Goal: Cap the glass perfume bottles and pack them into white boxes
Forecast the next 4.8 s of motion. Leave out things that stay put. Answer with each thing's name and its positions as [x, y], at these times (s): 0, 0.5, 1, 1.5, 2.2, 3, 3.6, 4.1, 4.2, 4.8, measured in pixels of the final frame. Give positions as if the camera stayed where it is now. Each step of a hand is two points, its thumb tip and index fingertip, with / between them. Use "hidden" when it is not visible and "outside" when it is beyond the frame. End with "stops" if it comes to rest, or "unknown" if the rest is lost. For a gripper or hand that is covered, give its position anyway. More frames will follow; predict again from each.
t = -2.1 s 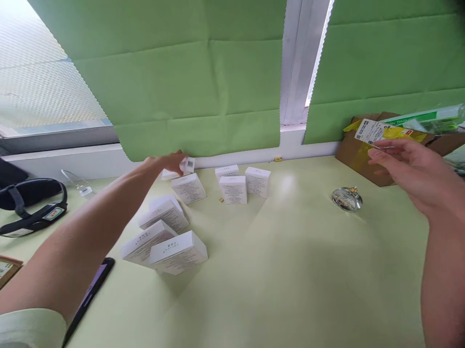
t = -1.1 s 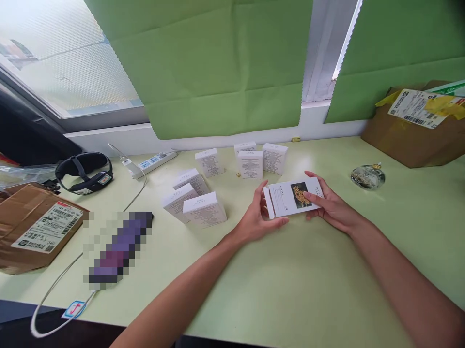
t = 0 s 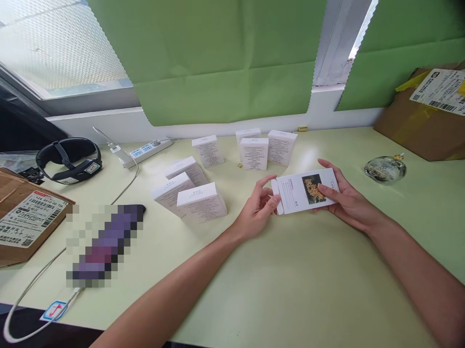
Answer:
white perfume box with flower picture: [307, 191] [307, 192] [307, 195] [306, 200] [307, 203] [306, 197] [279, 205] [281, 206] [282, 201] [308, 175]
round glass perfume bottle: [384, 170] [384, 170] [384, 170] [384, 170] [384, 170] [384, 170] [384, 170] [383, 172] [383, 172] [316, 186]
left hand: [280, 197]/[278, 178] [281, 199]/[278, 177] [284, 203]/[282, 183] [290, 216]/[290, 190] [281, 201]/[290, 191] [287, 211]/[284, 180] [289, 222]/[294, 203] [304, 236]/[306, 215] [308, 229]/[308, 209] [231, 182]/[225, 182]
right hand: [318, 187]/[319, 161] [318, 187]/[319, 161] [318, 189]/[319, 162] [317, 192]/[315, 165] [316, 192]/[314, 165] [317, 188]/[314, 163] [363, 165]/[358, 169] [371, 173]/[391, 163] [373, 171]/[381, 168] [319, 185]/[306, 174]

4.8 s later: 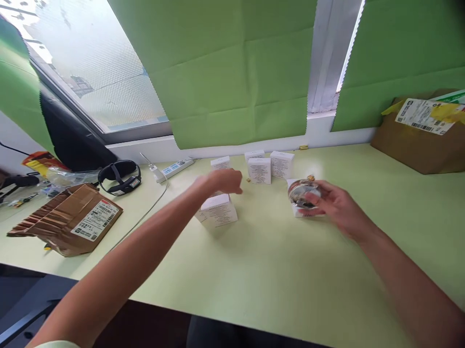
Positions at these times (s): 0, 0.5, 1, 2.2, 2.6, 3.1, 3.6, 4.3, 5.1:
round glass perfume bottle: [304, 193] [288, 206] [283, 209] [285, 210] [281, 207] [280, 209] stops
small gold spray nozzle: [248, 180] [247, 179] [248, 180] hidden hidden [293, 200] [296, 196] [286, 200] [283, 200]
left hand: [241, 192]/[236, 192] [247, 183]/[245, 180] [248, 184]/[246, 182] [282, 203]/[285, 200] [279, 210]/[274, 199] [279, 215]/[273, 197] [281, 214]/[279, 201] [294, 224]/[283, 197] [291, 224]/[286, 198]
right hand: [307, 193]/[300, 185] [287, 207]/[284, 199] [281, 214]/[279, 204] [285, 200]/[277, 196] [288, 205]/[284, 199] [292, 203]/[291, 199] [294, 196]/[297, 197] [285, 202]/[283, 197] [282, 204]/[281, 198]

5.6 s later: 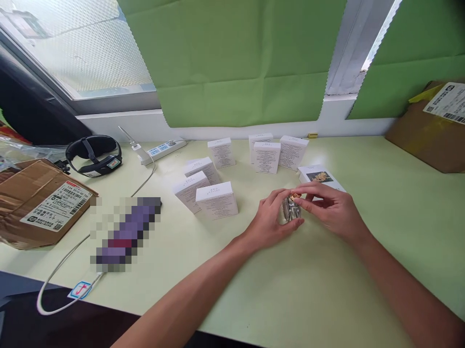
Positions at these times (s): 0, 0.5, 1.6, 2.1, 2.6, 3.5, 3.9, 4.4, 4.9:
round glass perfume bottle: [291, 209] [291, 208] [290, 206] [286, 202] [287, 202] [287, 204] [287, 204] [286, 201] [282, 202]
left hand: [304, 222]/[299, 193] [305, 223]/[300, 194] [300, 218]/[290, 192] [287, 205]/[285, 180] [286, 204]/[292, 186] [286, 204]/[292, 187] [286, 204]/[292, 188] [285, 204]/[287, 183] [282, 205]/[280, 184]
right hand: [297, 200]/[292, 193] [296, 201]/[290, 192] [298, 221]/[300, 179] [295, 209]/[286, 191] [296, 205]/[286, 193] [295, 205]/[285, 195] [294, 205]/[286, 195] [293, 206]/[284, 188] [340, 154]/[342, 146]

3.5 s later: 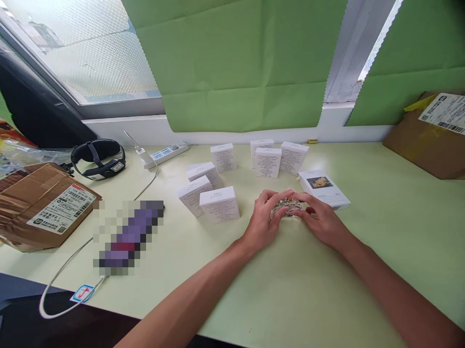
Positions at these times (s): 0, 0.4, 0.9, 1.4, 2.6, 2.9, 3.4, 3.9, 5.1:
round glass perfume bottle: [288, 208] [288, 208] [288, 206] [284, 206] [285, 206] [285, 205] [286, 206] [284, 204] [356, 162]
gold cylindrical cap: [312, 141] [312, 141] [312, 141] [312, 141] [325, 159] [331, 167] [291, 189] [288, 193] [388, 143]
left hand: [287, 208]/[293, 192] [287, 208]/[294, 192] [286, 208]/[289, 187] [283, 209]/[281, 189] [279, 216]/[283, 191] [279, 214]/[281, 189] [281, 214]/[282, 189] [280, 213]/[281, 190] [348, 210]/[323, 184]
right hand: [296, 209]/[287, 200] [296, 209]/[287, 199] [295, 210]/[285, 193] [339, 160]/[341, 152] unknown

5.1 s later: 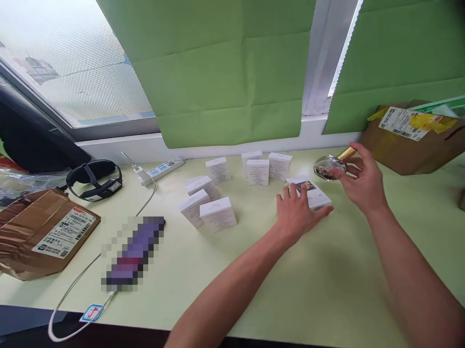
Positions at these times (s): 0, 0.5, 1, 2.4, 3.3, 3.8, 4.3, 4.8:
white perfume box with flower picture: [310, 194] [305, 200] [302, 197] [271, 201] [275, 206] stops
round glass perfume bottle: [329, 168] [339, 135] [333, 144] [299, 169] [269, 190] [274, 188] [272, 193] [305, 167]
gold cylindrical cap: [347, 154] [361, 110] [345, 121] [306, 138] [269, 167] [275, 165] [275, 172] [322, 144]
left hand: [328, 209]/[307, 188] [321, 207]/[307, 198] [326, 204]/[311, 188] [271, 205]/[269, 192] [275, 205]/[266, 190] [275, 206]/[262, 189] stops
right hand: [328, 169]/[346, 142] [335, 140]/[361, 97] [329, 148]/[343, 107] [302, 167]/[298, 127] [275, 186]/[259, 161] [279, 185]/[265, 160] [275, 189]/[266, 171] [311, 167]/[315, 135]

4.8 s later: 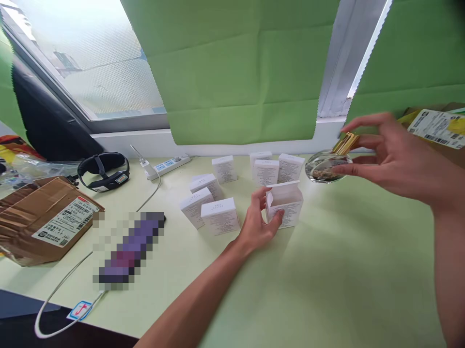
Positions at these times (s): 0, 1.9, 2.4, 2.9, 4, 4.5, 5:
round glass perfume bottle: [328, 167] [359, 177] [359, 177] [359, 177] hidden hidden hidden
gold cylindrical cap: [345, 144] [356, 165] [356, 165] hidden hidden hidden hidden
white cardboard box insert: [198, 178] [198, 178] [226, 174] [319, 162] [335, 157] [339, 145] [297, 166]
left hand: [285, 213]/[272, 190] [201, 163]/[195, 162] unknown
right hand: [331, 169]/[337, 133] [310, 201]/[296, 181] [332, 191]/[313, 173] unknown

